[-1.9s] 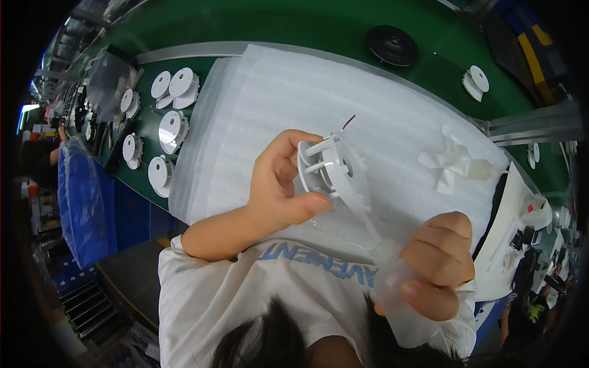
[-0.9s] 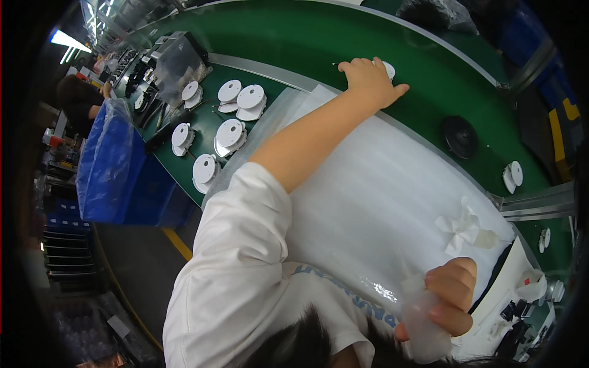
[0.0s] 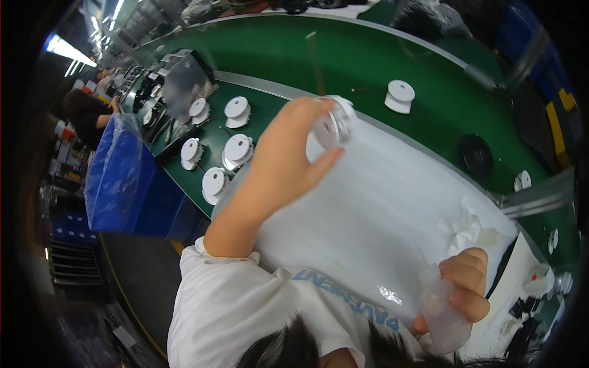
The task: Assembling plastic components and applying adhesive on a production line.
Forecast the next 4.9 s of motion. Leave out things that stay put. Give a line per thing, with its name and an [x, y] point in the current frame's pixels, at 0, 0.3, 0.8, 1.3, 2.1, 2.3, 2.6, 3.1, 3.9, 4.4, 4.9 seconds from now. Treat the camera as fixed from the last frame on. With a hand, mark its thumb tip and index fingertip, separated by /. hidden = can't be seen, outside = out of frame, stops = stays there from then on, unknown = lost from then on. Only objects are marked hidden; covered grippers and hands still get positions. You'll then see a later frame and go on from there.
translucent glue squeeze bottle: [442, 311] [416, 292] [374, 267] [338, 266] [308, 252] [307, 247] [300, 243] [285, 235] [259, 190] [229, 168] [213, 146]
white plastic wired assembly: [333, 124] [351, 201] [344, 223] [331, 215] [320, 203] [318, 203] [308, 194] [299, 137] [322, 63] stops
white plastic wired assembly: [237, 111] [237, 111] [237, 111] [237, 111] [237, 111] [237, 111] [237, 111] [237, 111] [202, 102] [207, 84] [268, 144]
left hand: [336, 149]/[335, 106] [340, 206]/[342, 197] [324, 231]/[319, 230] [312, 210]/[300, 213] [302, 216]/[289, 149] [298, 218]/[288, 152] [276, 189]/[282, 150] [281, 138]/[276, 105] [214, 83]/[200, 87] [208, 83]/[202, 73] [241, 146]/[231, 124]
right hand: [404, 315]/[453, 292] [374, 312]/[434, 279] [341, 279]/[386, 259] [336, 257]/[343, 251] [299, 250]/[309, 245] [298, 245]/[308, 238] [308, 236]/[300, 233] [300, 228]/[286, 232] [246, 203]/[263, 177] [221, 184]/[230, 155] [200, 161]/[218, 138]

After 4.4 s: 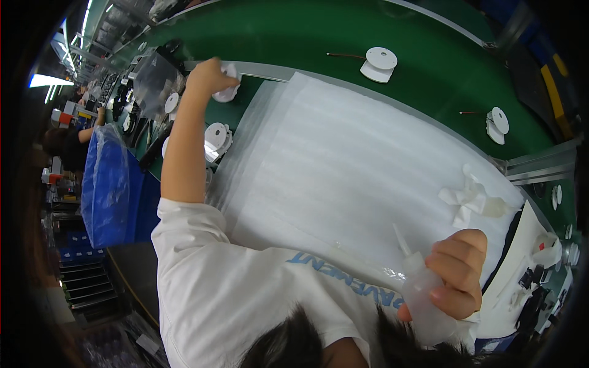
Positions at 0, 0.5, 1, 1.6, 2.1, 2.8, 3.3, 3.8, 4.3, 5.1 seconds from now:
translucent glue squeeze bottle: [425, 300] [418, 289] [363, 221] [290, 182] [256, 161] [233, 131] [219, 116] [213, 99] [208, 87] [176, 59]
white plastic wired assembly: [226, 82] [358, 180] [339, 189] [318, 170] [305, 154] [297, 156] [292, 139] [290, 44] [310, 30] [310, 30]
white plastic wired assembly: [217, 141] [217, 141] [217, 141] [217, 141] [217, 141] [217, 141] [217, 141] [217, 141] [184, 92] [230, 83]
left hand: [234, 84]/[221, 69] [341, 200]/[342, 180] [315, 199]/[310, 171] [278, 161]/[266, 132] [268, 133]/[242, 90] [242, 125]/[229, 77] [223, 98]/[227, 69] [265, 31]/[253, 21] [178, 91]/[170, 84] [199, 70]/[188, 66]
right hand: [398, 308]/[436, 291] [384, 305]/[438, 286] [327, 236]/[374, 205] [292, 180]/[288, 164] [252, 171]/[255, 152] [242, 135]/[228, 120] [226, 120]/[215, 106] [216, 104]/[207, 90] [202, 107]/[207, 75] [171, 74]/[177, 50]

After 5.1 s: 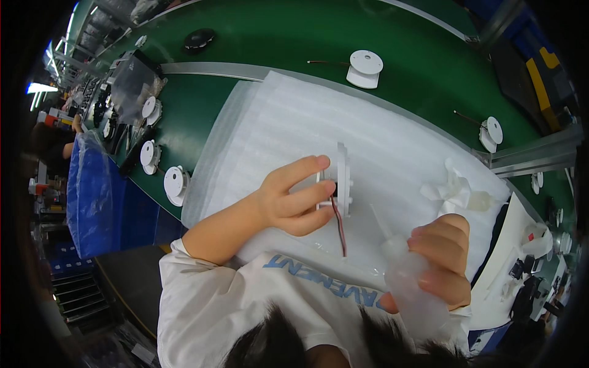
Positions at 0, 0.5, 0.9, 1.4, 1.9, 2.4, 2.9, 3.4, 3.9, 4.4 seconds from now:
translucent glue squeeze bottle: [412, 289] [273, 168] [226, 137] [198, 121] [185, 103] [176, 98] [169, 94] [175, 85] [180, 74] [168, 79]
white plastic wired assembly: [336, 184] [295, 160] [276, 145] [263, 136] [260, 139] [251, 131] [227, 116] [269, 31] [304, 22] [304, 22]
white plastic wired assembly: [177, 185] [177, 185] [177, 185] [177, 185] [177, 185] [177, 185] [177, 185] [177, 185] [177, 185] [155, 52]
left hand: [327, 196]/[331, 210] [262, 140]/[257, 153] [233, 123]/[226, 128] [218, 113]/[202, 90] [204, 112]/[197, 73] [179, 93]/[192, 68] [158, 71]/[173, 58] [234, 14]/[225, 9] [143, 92]/[142, 82] [149, 61]/[136, 44]
right hand: [377, 300]/[426, 278] [256, 185]/[277, 146] [223, 149]/[222, 119] [210, 126]/[193, 108] [195, 110]/[180, 92] [189, 99]/[174, 88] [179, 97]/[167, 85] [165, 101]/[177, 77] [169, 99]/[184, 67] [164, 101]/[170, 67]

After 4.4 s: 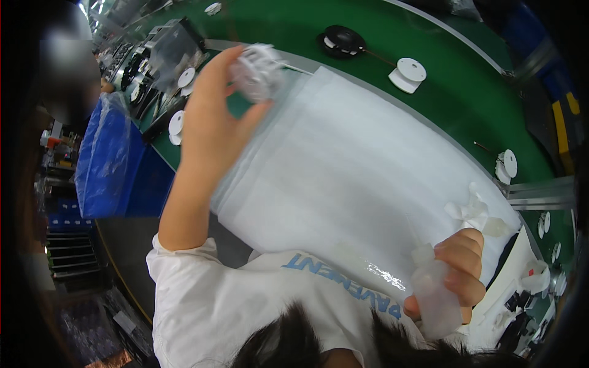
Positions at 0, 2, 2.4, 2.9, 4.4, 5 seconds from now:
translucent glue squeeze bottle: [434, 294] [216, 54] [214, 49] [212, 46] [188, 29] [178, 15]
white plastic wired assembly: [258, 73] [240, 52] [235, 47] [226, 33] [292, 13] [292, 13]
white plastic wired assembly: [177, 127] [177, 127] [177, 127] [177, 127] [170, 34] [207, 33]
left hand: [267, 106]/[243, 55] [238, 72]/[235, 34] [226, 61]/[235, 36] [217, 35]/[231, 33] [173, 36]/[171, 37] [195, 29]/[186, 19]
right hand: [393, 298]/[444, 278] [218, 64]/[219, 43] [217, 58]/[219, 38] [215, 53]/[216, 38] [183, 40]/[188, 22] [173, 23]/[179, 11]

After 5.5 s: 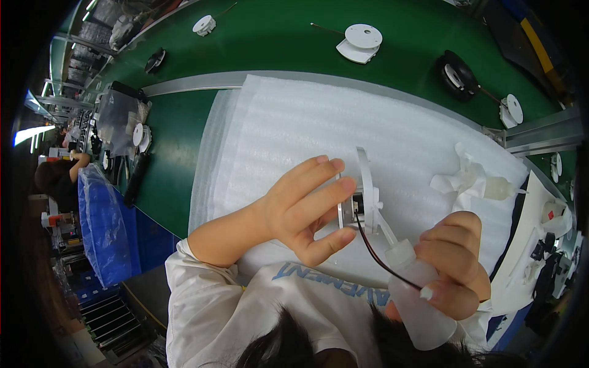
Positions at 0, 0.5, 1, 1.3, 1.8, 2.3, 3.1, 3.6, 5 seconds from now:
translucent glue squeeze bottle: [419, 296] [332, 252] [229, 177] [214, 167] [180, 139] [161, 116] [141, 101] [120, 93] [101, 81]
white plastic wired assembly: [359, 195] [278, 143] [215, 108] [192, 96] [156, 70] [184, 26] [147, 24] stops
white plastic wired assembly: [204, 25] [204, 25] [204, 25] [204, 25] [204, 25] [204, 25] [189, 26] [147, 60] [144, 79]
left hand: [340, 202]/[358, 239] [301, 183]/[277, 140] [242, 157]/[226, 101] [214, 137]/[215, 97] [168, 94]/[181, 73] [208, 26]/[195, 24] [176, 34]/[188, 16] [137, 62]/[136, 52] [123, 77]/[114, 66]
right hand: [386, 303]/[431, 288] [320, 245]/[333, 241] [226, 188]/[220, 164] [222, 165]/[209, 151] [184, 147]/[175, 128] [154, 126]/[163, 104] [146, 89]/[144, 87] [124, 88]/[121, 78] [106, 81]/[101, 76]

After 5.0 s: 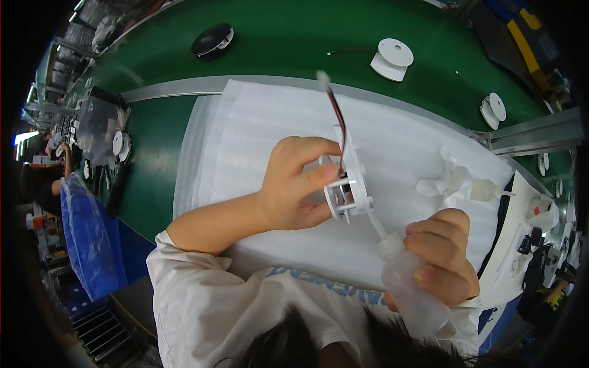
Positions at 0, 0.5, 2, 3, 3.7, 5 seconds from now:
translucent glue squeeze bottle: [412, 287] [390, 289] [376, 285] [347, 266] [340, 171] [147, 71]
white plastic wired assembly: [347, 181] [332, 175] [304, 142] [282, 145] [207, 111] [133, 44]
left hand: [348, 197]/[338, 157] [339, 222]/[317, 144] [294, 176]/[299, 122] [296, 178]/[256, 113] [159, 115]/[235, 85] [117, 63]/[114, 61]
right hand: [391, 264]/[423, 270] [364, 286]/[404, 284] [349, 289]/[391, 278] [312, 280]/[365, 261] [298, 208]/[297, 160] [150, 87]/[140, 71]

